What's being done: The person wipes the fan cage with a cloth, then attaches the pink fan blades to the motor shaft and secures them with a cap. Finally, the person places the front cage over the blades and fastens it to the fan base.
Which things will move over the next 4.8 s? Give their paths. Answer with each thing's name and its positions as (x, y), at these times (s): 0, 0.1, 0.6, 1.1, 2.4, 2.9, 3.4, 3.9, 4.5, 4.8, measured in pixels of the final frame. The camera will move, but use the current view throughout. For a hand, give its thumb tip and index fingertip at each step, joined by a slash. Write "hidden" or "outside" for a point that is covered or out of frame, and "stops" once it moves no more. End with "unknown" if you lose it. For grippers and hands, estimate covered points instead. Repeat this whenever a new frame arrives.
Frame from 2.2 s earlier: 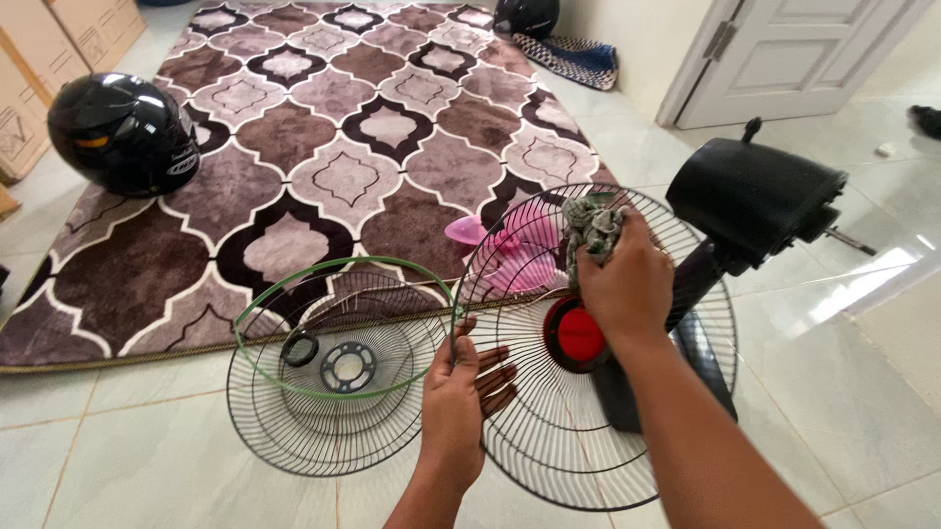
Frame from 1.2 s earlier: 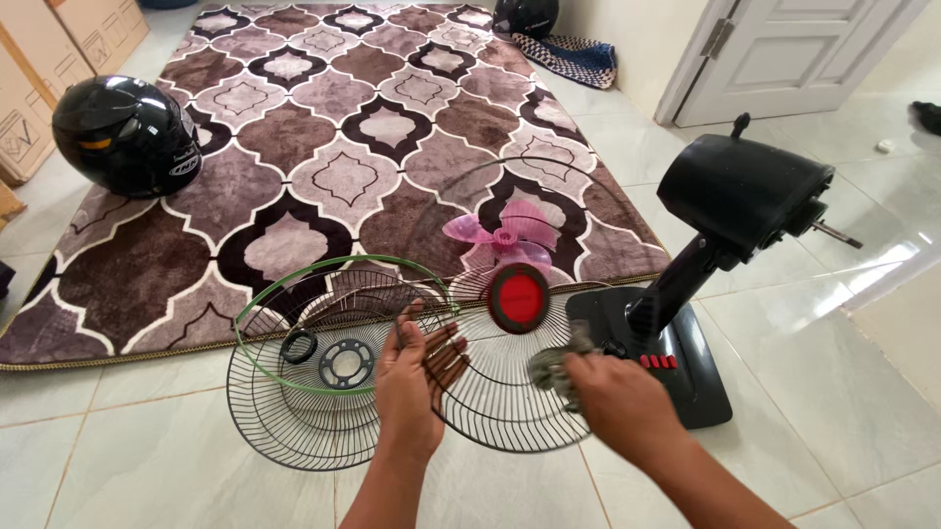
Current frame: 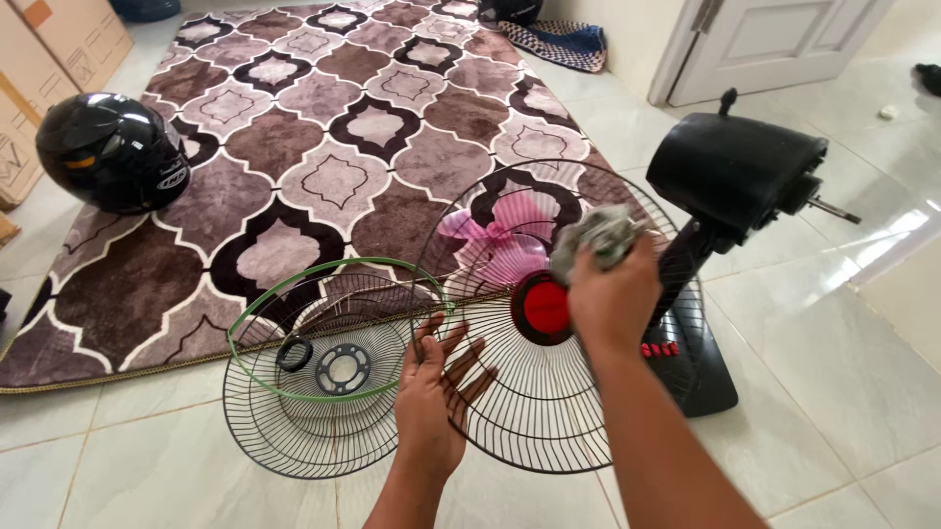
black wire fan cage with red hub: (545, 307) (551, 312) (523, 312) (529, 318) (504, 301) (549, 318) (531, 316) (501, 314) (503, 305) (532, 317)
grey-green cloth: (597, 240) (588, 236) (469, 374) (636, 291) (528, 352) (459, 258) (567, 232) (562, 361) (620, 326) (610, 261)
left hand: (424, 339)/(443, 321) (428, 337)/(446, 319) (407, 333)/(424, 315) (428, 329)/(443, 309) (410, 324)/(401, 291) (436, 359)/(419, 298) (427, 353)/(403, 291) (418, 353)/(388, 296) (414, 358)/(384, 301) (440, 364)/(413, 301)
right hand: (578, 250)/(609, 234) (570, 240)/(599, 227) (500, 415)/(481, 384) (638, 314)/(653, 274) (546, 366)/(536, 343) (479, 288)/(459, 276) (606, 255)/(603, 249) (575, 396)/(562, 386) (621, 328)/(625, 318) (603, 264)/(615, 258)

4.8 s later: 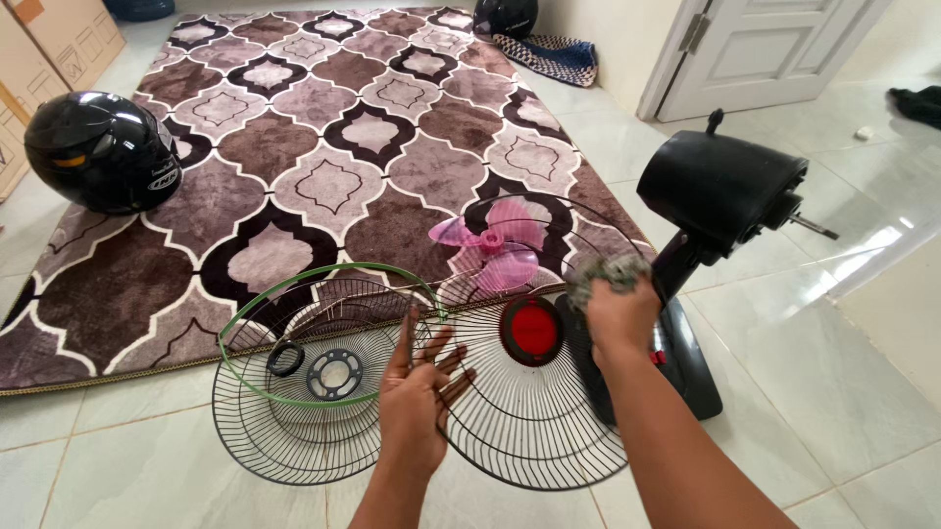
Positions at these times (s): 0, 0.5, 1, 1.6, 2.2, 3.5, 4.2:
black wire fan cage with red hub: (531, 329) (520, 332) (531, 333) (577, 344) (507, 314) (491, 301) (494, 293)
grey-green cloth: (606, 276) (462, 342) (499, 387) (508, 256) (449, 400) (576, 327) (592, 336)
left hand: (439, 374)/(413, 311) (435, 374)/(407, 315) (445, 371)/(416, 314) (466, 402)/(445, 323) (390, 337)/(391, 309) (382, 332)/(374, 300) (424, 366)/(379, 311)
right hand: (599, 279)/(610, 273) (463, 386)/(460, 364) (497, 410)/(507, 385) (486, 266)/(482, 261) (462, 445)/(463, 431) (583, 372)/(572, 368) (632, 330)/(614, 315)

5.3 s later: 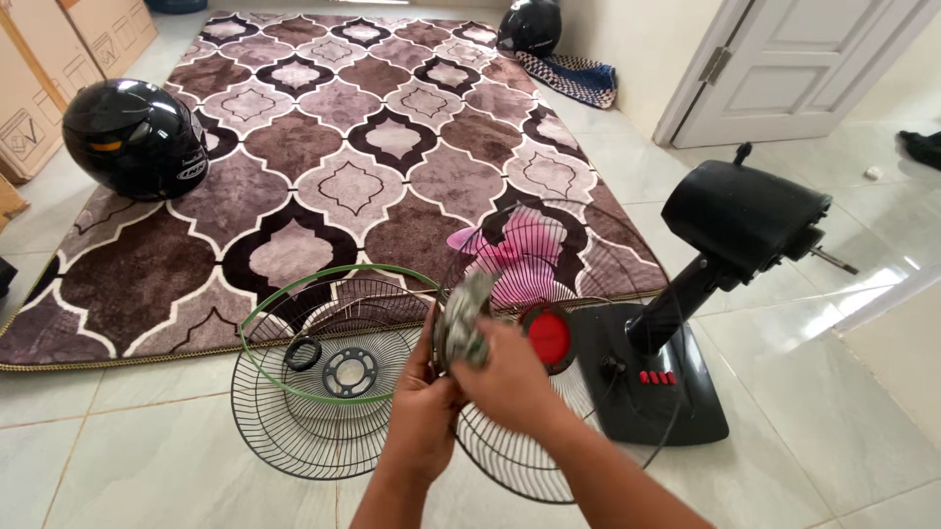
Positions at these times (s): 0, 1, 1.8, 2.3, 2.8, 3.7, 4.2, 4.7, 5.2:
black wire fan cage with red hub: (547, 338) (555, 325) (507, 305) (557, 354) (530, 326) (558, 367) (547, 350) (505, 320) (533, 313)
grey-green cloth: (465, 319) (645, 210) (544, 391) (495, 304) (466, 314) (514, 259) (580, 250) (520, 406) (627, 328)
left hand: (464, 382)/(437, 311) (450, 380)/(428, 293) (425, 358)/(387, 292) (487, 357)/(464, 304) (429, 340)/(421, 300) (459, 342)/(458, 315) (433, 329)/(429, 301) (437, 337)/(415, 297) (431, 332)/(416, 296)
right hand: (456, 359)/(465, 326) (611, 243)/(631, 232) (540, 434)/(552, 394) (518, 273)/(514, 274) (451, 351)/(458, 338) (544, 323)/(529, 308) (613, 290)/(606, 277) (509, 460)/(508, 432) (609, 336)/(617, 324)

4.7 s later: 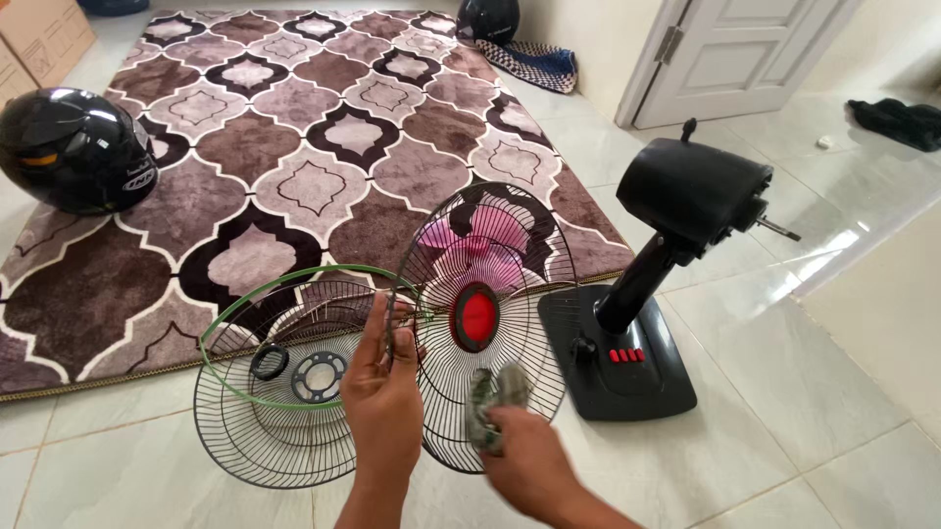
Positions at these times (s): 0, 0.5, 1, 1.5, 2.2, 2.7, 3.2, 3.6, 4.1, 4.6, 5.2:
black wire fan cage with red hub: (475, 317) (501, 309) (503, 313) (494, 305) (545, 327) (518, 290) (494, 307) (488, 306) (502, 342) (521, 358) (515, 365)
grey-green cloth: (497, 401) (596, 319) (523, 311) (529, 310) (587, 323) (594, 354) (580, 410) (677, 343) (548, 320) (592, 344) (572, 329)
left hand: (407, 337)/(384, 298) (400, 333)/(385, 298) (433, 341)/(414, 297) (422, 352)/(399, 304) (511, 406)/(540, 379) (417, 362)/(371, 344) (344, 328)/(378, 309) (345, 323)/(380, 299) (408, 354)/(430, 318) (414, 351)/(447, 329) (427, 355)/(464, 335)
right hand: (487, 455)/(486, 428) (579, 327)/(587, 316) (508, 356)/(512, 318) (539, 318)/(537, 301) (605, 299)/(595, 294) (634, 353)/(610, 334) (604, 383)/(575, 381) (663, 349)/(663, 339) (531, 390)/(534, 356) (567, 365)/(581, 344) (552, 369)/(559, 348)

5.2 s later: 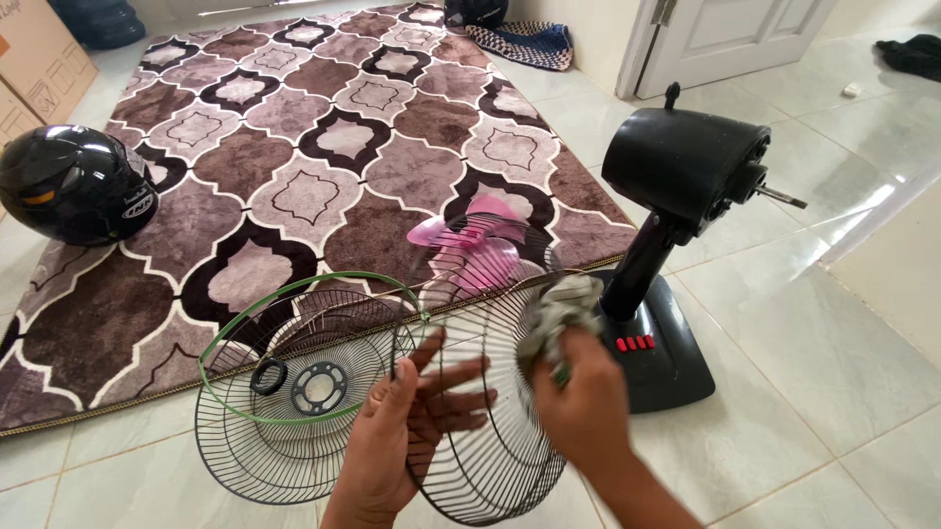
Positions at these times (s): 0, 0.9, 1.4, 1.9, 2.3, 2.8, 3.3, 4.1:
black wire fan cage with red hub: (497, 363) (489, 357) (501, 356) (474, 353) (499, 373) (484, 374) (457, 320) (446, 313)
grey-green cloth: (560, 319) (535, 342) (582, 329) (486, 382) (518, 317) (500, 262) (595, 333) (480, 335)
left hand: (399, 361)/(444, 335) (422, 367)/(471, 338) (391, 358)/(458, 333) (418, 369)/(469, 357) (436, 382)/(493, 364) (415, 353)/(471, 339) (314, 343)/(377, 307) (291, 347)/(348, 312)
right hand: (540, 363)/(547, 340) (517, 392)/(529, 354) (607, 325)/(602, 304) (474, 421)/(486, 370) (528, 334)/(539, 311) (516, 301)/(516, 276) (613, 321)/(609, 308) (488, 382)/(493, 347)

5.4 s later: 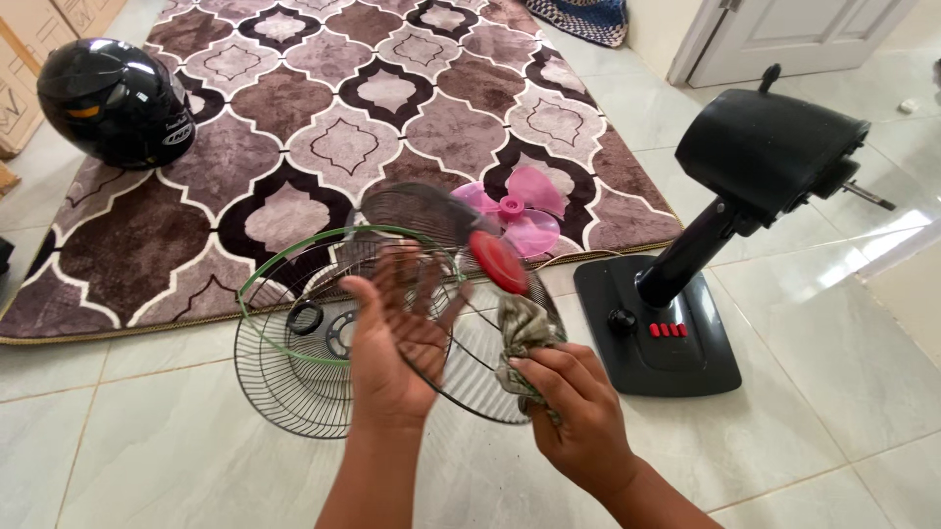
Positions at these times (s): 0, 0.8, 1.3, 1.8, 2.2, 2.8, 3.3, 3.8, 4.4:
black wire fan cage with red hub: (470, 287) (525, 356) (504, 296) (480, 225) (522, 232) (542, 220) (544, 258) (530, 229) (548, 228)
grey-green cloth: (528, 344) (458, 246) (460, 370) (621, 365) (445, 352) (587, 279) (498, 244) (634, 320) (694, 304)
left hand: (342, 280)/(395, 250) (454, 309)/(515, 308) (365, 295)/(418, 271) (341, 290)/(376, 267) (374, 301)/(419, 283) (377, 296)/(411, 293) (377, 294)/(415, 295) (357, 290)/(389, 295) (395, 306)/(417, 283)
right hand: (532, 392)/(516, 360) (490, 261)/(474, 230) (469, 424)/(456, 404) (634, 370)/(642, 343) (456, 375)/(461, 338) (594, 309)/(614, 273) (507, 264)/(522, 231) (636, 329)/(641, 312) (712, 308)/(680, 281)

